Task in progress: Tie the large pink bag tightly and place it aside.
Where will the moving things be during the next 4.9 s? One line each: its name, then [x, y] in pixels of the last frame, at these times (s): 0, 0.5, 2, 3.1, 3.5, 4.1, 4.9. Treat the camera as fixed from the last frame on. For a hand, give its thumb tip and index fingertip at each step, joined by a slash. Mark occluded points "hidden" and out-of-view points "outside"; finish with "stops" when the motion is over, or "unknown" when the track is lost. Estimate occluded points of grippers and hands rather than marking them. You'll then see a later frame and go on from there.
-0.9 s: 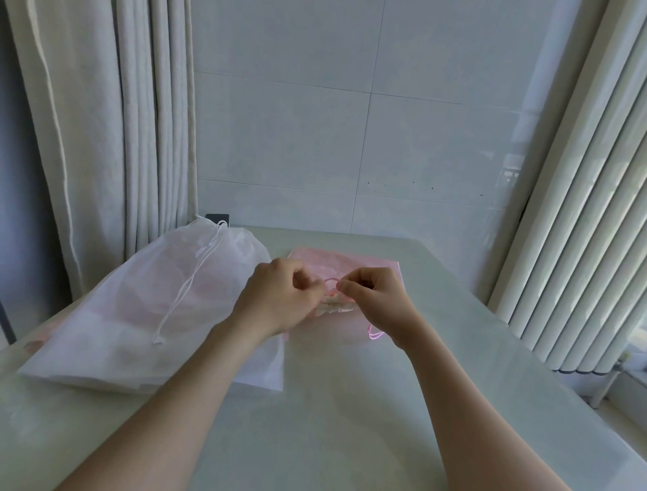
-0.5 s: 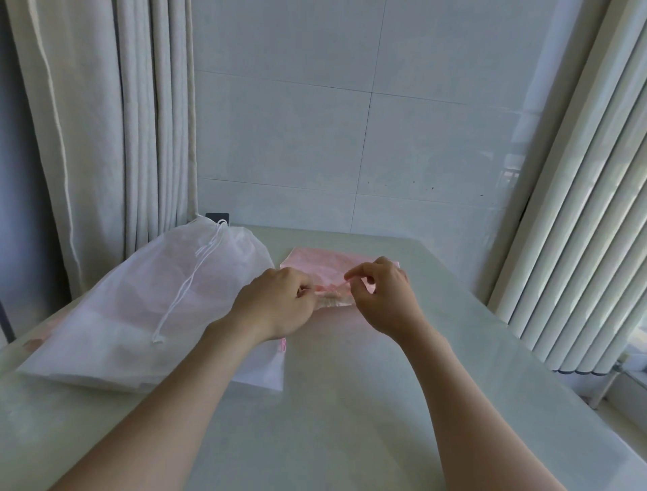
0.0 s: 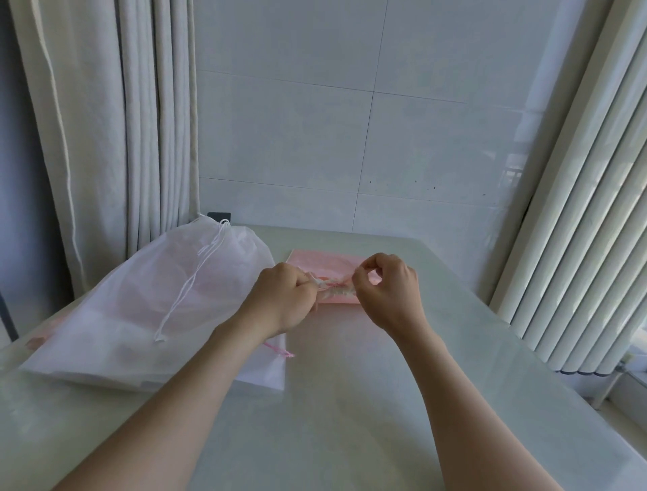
left hand: [304, 286]/[310, 311] [313, 278]/[293, 298] [327, 277]/[327, 288] [344, 310]/[341, 332] [335, 297]/[339, 316] [331, 289]/[334, 310] [313, 284]/[324, 281]
right hand: [362, 270]/[357, 276] [351, 270]/[370, 282] [348, 274]/[342, 285] [391, 247]/[384, 237] [366, 281]/[345, 278] [325, 300]/[323, 286] [330, 281]/[330, 292]

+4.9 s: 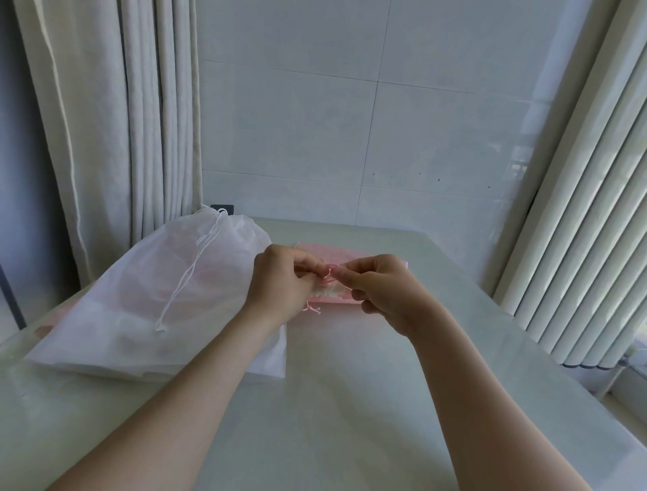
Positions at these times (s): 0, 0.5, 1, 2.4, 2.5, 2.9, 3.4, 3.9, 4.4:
large pink drawstring bag: [334, 269] [335, 273] [327, 271] [348, 257] [351, 248] [400, 233] [353, 296] [268, 292] [257, 309]
left hand: [317, 274]/[328, 271] [312, 251]/[325, 269] [295, 222]/[286, 250] [324, 288]/[313, 233] [327, 270]/[319, 234] [379, 199]/[368, 222] [333, 156]/[320, 182] [239, 186]/[208, 141] [258, 283]/[247, 251]
right hand: [334, 271]/[334, 282] [346, 262]/[345, 273] [339, 272]/[339, 273] [410, 218]/[408, 228] [432, 210]/[425, 217] [470, 238]/[509, 185] [449, 233]/[477, 217] [357, 254]/[337, 231] [298, 283]/[294, 268]

